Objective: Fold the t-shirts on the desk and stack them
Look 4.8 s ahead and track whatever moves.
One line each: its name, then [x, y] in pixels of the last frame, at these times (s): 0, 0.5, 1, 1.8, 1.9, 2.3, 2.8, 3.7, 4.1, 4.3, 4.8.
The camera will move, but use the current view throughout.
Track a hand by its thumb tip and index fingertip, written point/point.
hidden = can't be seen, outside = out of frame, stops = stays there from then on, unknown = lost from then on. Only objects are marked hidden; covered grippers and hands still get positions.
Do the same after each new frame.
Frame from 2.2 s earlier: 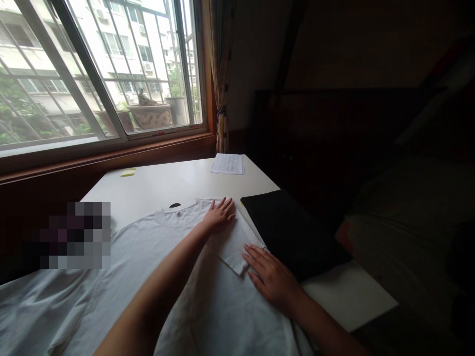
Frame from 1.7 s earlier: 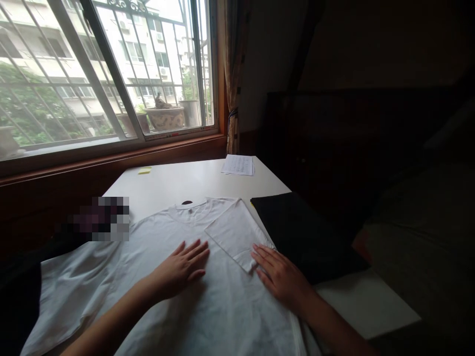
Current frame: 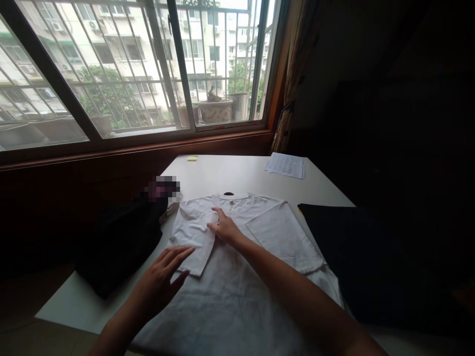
left hand: [186, 271]/[197, 252] [161, 267]/[168, 255] [159, 272]/[167, 261] [152, 278]/[164, 264] [153, 279]/[163, 265] [170, 275]/[174, 253] [177, 281]/[178, 255] [201, 207]/[195, 198] [201, 204]/[197, 195] [208, 209]/[205, 200] [208, 207]/[205, 198]
right hand: [209, 225]/[212, 210] [217, 213]/[214, 207] [179, 204]/[180, 198] [183, 206]/[178, 200] [182, 208]/[177, 203] [170, 225]/[170, 212] [178, 222]/[178, 208] [257, 205]/[261, 196] [258, 202]/[263, 193] unknown

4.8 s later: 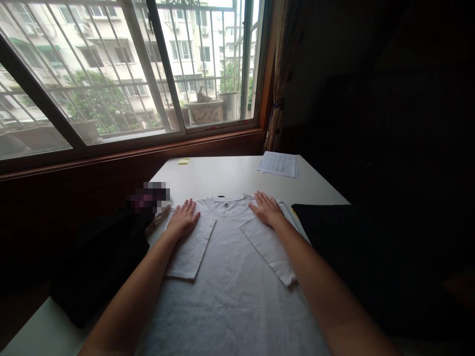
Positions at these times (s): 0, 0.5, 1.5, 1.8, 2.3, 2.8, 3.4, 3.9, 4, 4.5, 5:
white t-shirt: [227, 284] [227, 280] [226, 280] [226, 280] [225, 279] stops

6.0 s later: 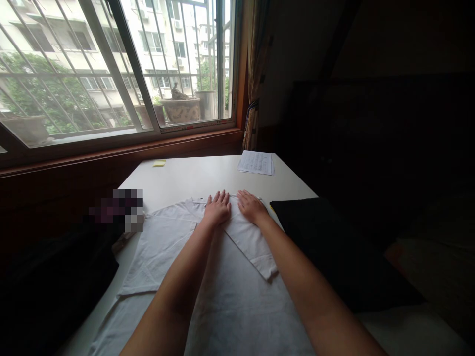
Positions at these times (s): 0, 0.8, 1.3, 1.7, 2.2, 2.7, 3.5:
white t-shirt: [206, 284] [207, 285] [204, 299] [205, 300] [209, 296] [209, 303] [224, 308]
left hand: [230, 203]/[229, 194] [212, 211]/[215, 196] [170, 254]/[176, 236] [167, 263]/[172, 243] [160, 270]/[163, 249] [160, 270]/[163, 249] [162, 294]/[168, 268]
right hand: [239, 203]/[237, 194] [239, 203]/[238, 195] [239, 220]/[239, 218] [239, 242]/[238, 225] [229, 234]/[230, 218] [284, 281]/[280, 260] [338, 299]/[346, 314]

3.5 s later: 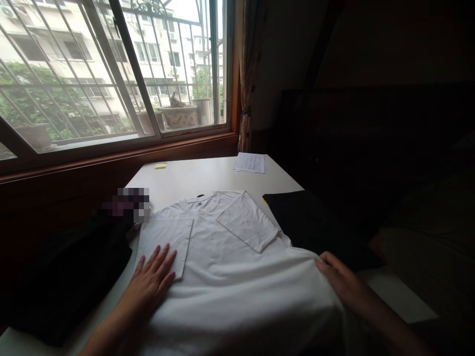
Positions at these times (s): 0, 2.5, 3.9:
white t-shirt: [226, 277] [250, 253] [246, 252]
left hand: [172, 273]/[176, 253] [193, 213]/[188, 205] [199, 204]/[197, 196]

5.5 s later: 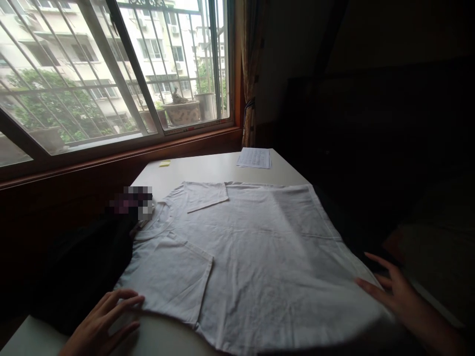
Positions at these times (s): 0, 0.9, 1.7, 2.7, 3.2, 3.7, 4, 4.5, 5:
white t-shirt: [249, 252] [250, 260] [245, 253] [238, 234] [239, 234] [235, 236] stops
left hand: [134, 320]/[145, 299] [148, 292]/[153, 291] [184, 192]/[184, 190] [174, 189]/[173, 190] [202, 190]/[203, 185] [212, 194]/[211, 186] [213, 193]/[213, 185] unknown
right hand: [359, 276]/[367, 252] [347, 217]/[347, 217] [300, 188]/[305, 184] [293, 163]/[294, 160] [247, 176]/[246, 172] [215, 191]/[213, 185] [215, 191]/[214, 184] [230, 189]/[233, 182] [243, 185]/[249, 178]

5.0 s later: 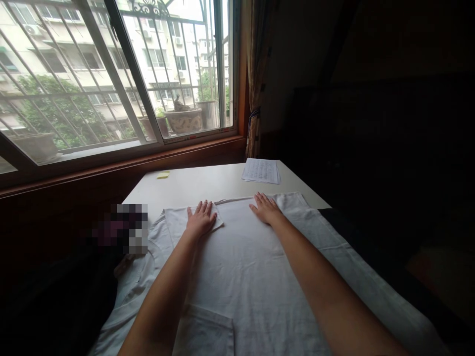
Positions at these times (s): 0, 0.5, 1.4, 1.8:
left hand: [216, 213]/[212, 202] [216, 213]/[213, 202] [211, 211]/[212, 200] [201, 263]/[210, 253]
right hand: [250, 204]/[255, 195] [270, 197]/[275, 191] [337, 263]/[325, 244] [356, 281]/[340, 261]

